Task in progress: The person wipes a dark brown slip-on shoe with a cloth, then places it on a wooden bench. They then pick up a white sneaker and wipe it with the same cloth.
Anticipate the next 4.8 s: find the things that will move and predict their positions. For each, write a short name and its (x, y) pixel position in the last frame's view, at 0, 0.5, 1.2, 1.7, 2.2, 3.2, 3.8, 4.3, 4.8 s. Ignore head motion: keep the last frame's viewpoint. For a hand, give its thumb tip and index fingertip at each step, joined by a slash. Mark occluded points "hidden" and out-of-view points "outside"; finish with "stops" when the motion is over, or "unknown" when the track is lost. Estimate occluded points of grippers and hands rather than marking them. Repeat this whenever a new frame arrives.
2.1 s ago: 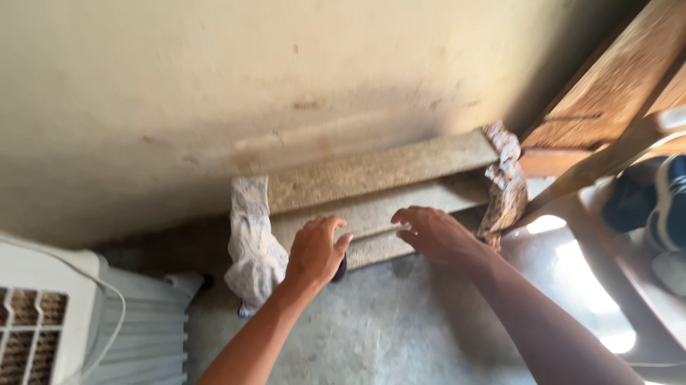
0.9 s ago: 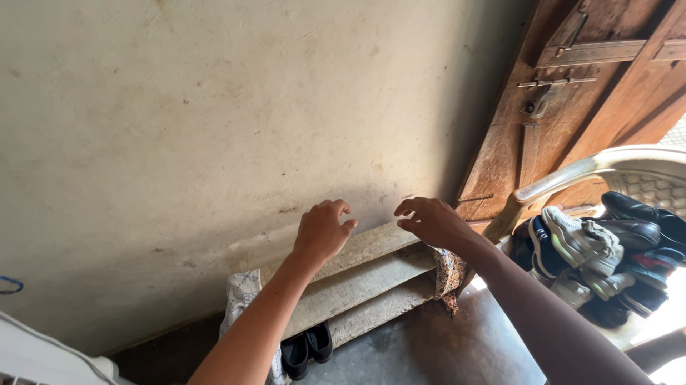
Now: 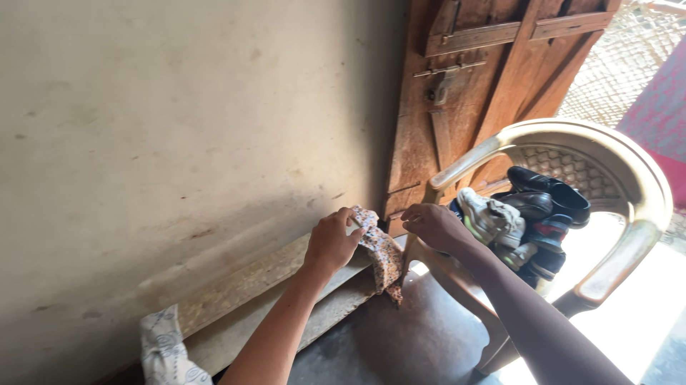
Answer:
white sneaker with lime accents: (476, 214) (476, 214) (476, 214) (476, 214) (476, 214) (484, 193) (482, 196) (483, 202) (478, 213)
grey-beige wiping cloth: (506, 222) (506, 222) (506, 222) (506, 222) (506, 222) (508, 204) (516, 213) (508, 209) (493, 226)
left hand: (362, 231)/(352, 218) (443, 220)/(433, 210) (480, 196)/(475, 193) (492, 203)/(487, 202) (501, 205)/(495, 201) (509, 216)/(504, 204) (504, 223)/(498, 213) (493, 223)/(490, 217) (490, 228)/(492, 225)
right hand: (406, 225)/(405, 217) (478, 215)/(473, 213) (517, 189)/(514, 194) (534, 192)/(531, 197) (527, 200)/(524, 204) (519, 202)/(516, 194) (533, 212)/(525, 202) (502, 204)/(512, 203) (485, 224)/(495, 216)

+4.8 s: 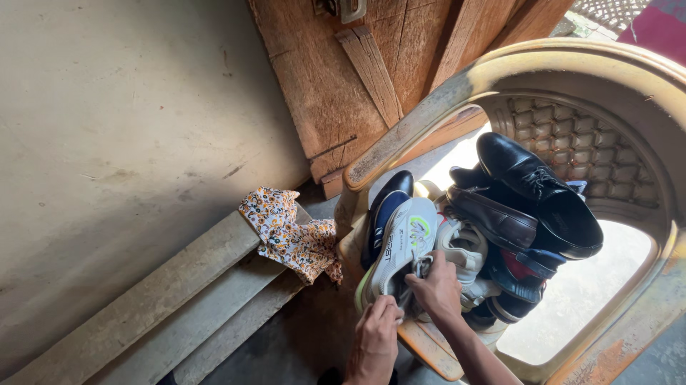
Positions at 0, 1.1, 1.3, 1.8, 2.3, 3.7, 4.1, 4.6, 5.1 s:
white sneaker with lime accents: (402, 252) (372, 227) (360, 207) (326, 184) (281, 196) (129, 307) (97, 329) (119, 344) (132, 318)
grey-beige wiping cloth: (427, 268) (413, 247) (402, 234) (384, 240) (393, 222) (41, 364) outside (15, 363) (6, 336)
left hand: (395, 319)/(399, 312) (300, 288)/(303, 270) (255, 289)/(300, 282) (119, 344)/(212, 305) outside/(95, 360) outside outside outside outside
right hand: (408, 276)/(431, 256) (387, 292)/(398, 259) (358, 301)/(373, 260) (290, 342)/(311, 278) outside/(310, 308) outside outside outside outside

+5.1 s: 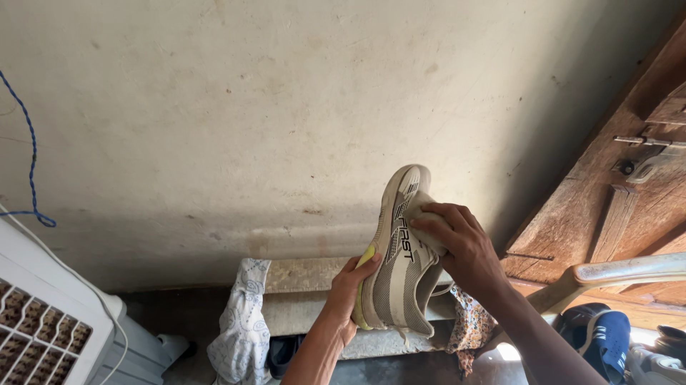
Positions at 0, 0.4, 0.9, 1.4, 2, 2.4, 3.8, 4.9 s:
white sneaker with lime accents: (400, 255) (407, 264) (401, 266) (400, 272) (395, 273) (392, 273) (399, 262) (401, 272)
grey-beige wiping cloth: (426, 219) (426, 224) (430, 210) (429, 211) (426, 205) (439, 206) (456, 234) (460, 220)
left hand: (376, 257)/(377, 260) (380, 270)/(384, 273) (373, 272)/(376, 274) (366, 278)/(371, 278) (360, 278)/(371, 279) (357, 280)/(371, 281) (357, 274)/(361, 271) (372, 274)/(367, 267)
right hand: (433, 246)/(417, 225) (435, 244)/(415, 226) (447, 229)/(423, 205) (447, 227)/(418, 203) (443, 221)/(423, 194) (447, 222)/(434, 195) (427, 234)/(449, 229) (444, 229)/(462, 209)

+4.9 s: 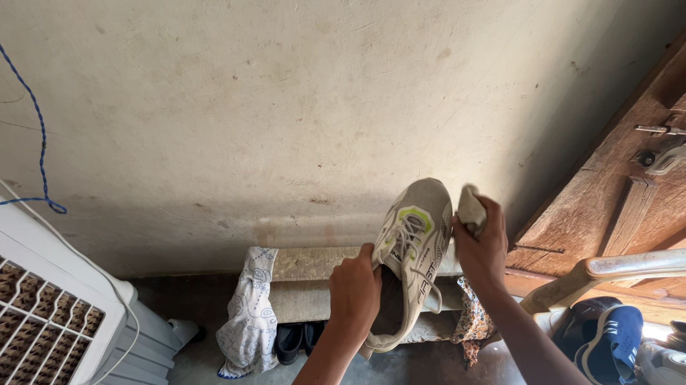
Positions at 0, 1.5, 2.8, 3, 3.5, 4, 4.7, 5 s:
white sneaker with lime accents: (408, 262) (390, 257) (377, 250) (377, 246) (375, 245) (374, 251) (377, 257) (380, 254)
grey-beige wiping cloth: (471, 210) (413, 252) (430, 229) (420, 246) (422, 248) (424, 227) (419, 254) (434, 253)
left hand: (379, 263)/(374, 256) (361, 254)/(357, 245) (344, 249)/(344, 242) (344, 247)/(345, 241) (344, 246)/(344, 239) (340, 252)/(342, 246) (344, 256)/(345, 250) (346, 255)/(346, 251)
right hand: (454, 219)/(474, 198) (428, 260)/(389, 243) (449, 246)/(421, 219) (436, 252)/(408, 233) (442, 255)/(406, 241) (438, 237)/(420, 216) (435, 262)/(410, 240) (437, 255)/(438, 231)

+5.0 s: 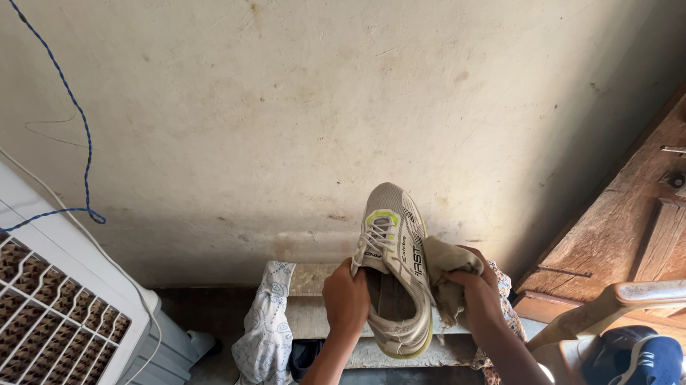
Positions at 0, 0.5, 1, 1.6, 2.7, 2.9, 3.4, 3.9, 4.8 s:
white sneaker with lime accents: (394, 269) (399, 277) (401, 296) (395, 295) (405, 314) (412, 319) (407, 311) (410, 311) (388, 298)
grey-beige wiping cloth: (449, 272) (452, 275) (449, 296) (439, 299) (444, 283) (443, 291) (436, 273) (426, 277) (406, 276)
left hand: (361, 269)/(361, 266) (371, 263)/(368, 267) (389, 298)/(374, 282) (400, 332)/(396, 319) (406, 298)/(409, 287) (413, 300)/(415, 289) (406, 291)/(408, 283) (404, 284)/(410, 283) (373, 257)/(395, 265)
right hand: (451, 273)/(453, 250) (436, 272)/(435, 267) (421, 294)/(422, 288) (416, 292)/(423, 292) (464, 313)/(435, 273) (466, 314)/(434, 282) (457, 298)/(429, 263) (445, 298)/(415, 270) (425, 285)/(398, 262)

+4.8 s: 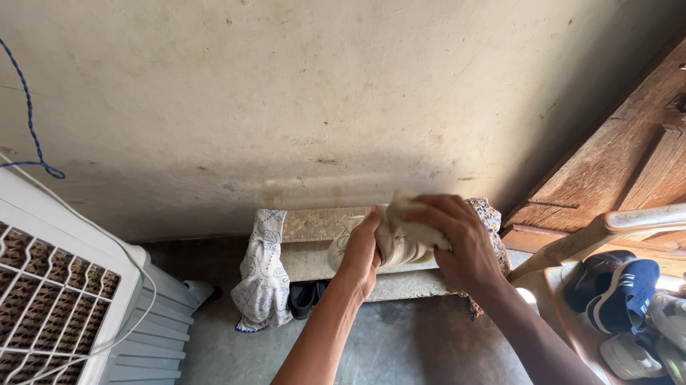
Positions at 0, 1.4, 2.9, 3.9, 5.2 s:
white sneaker with lime accents: (391, 248) (386, 235) (391, 237) (385, 235) (408, 168)
grey-beige wiping cloth: (413, 225) (411, 253) (413, 264) (430, 253) (514, 56)
left hand: (374, 207)/(396, 214) (336, 208)/(381, 211) (366, 212)/(388, 217) (366, 214)/(375, 211) (410, 84)/(421, 100)
right hand: (432, 233)/(405, 210) (418, 263)/(395, 251) (415, 278)/(401, 261) (432, 265)/(420, 247) (478, 84)/(511, 32)

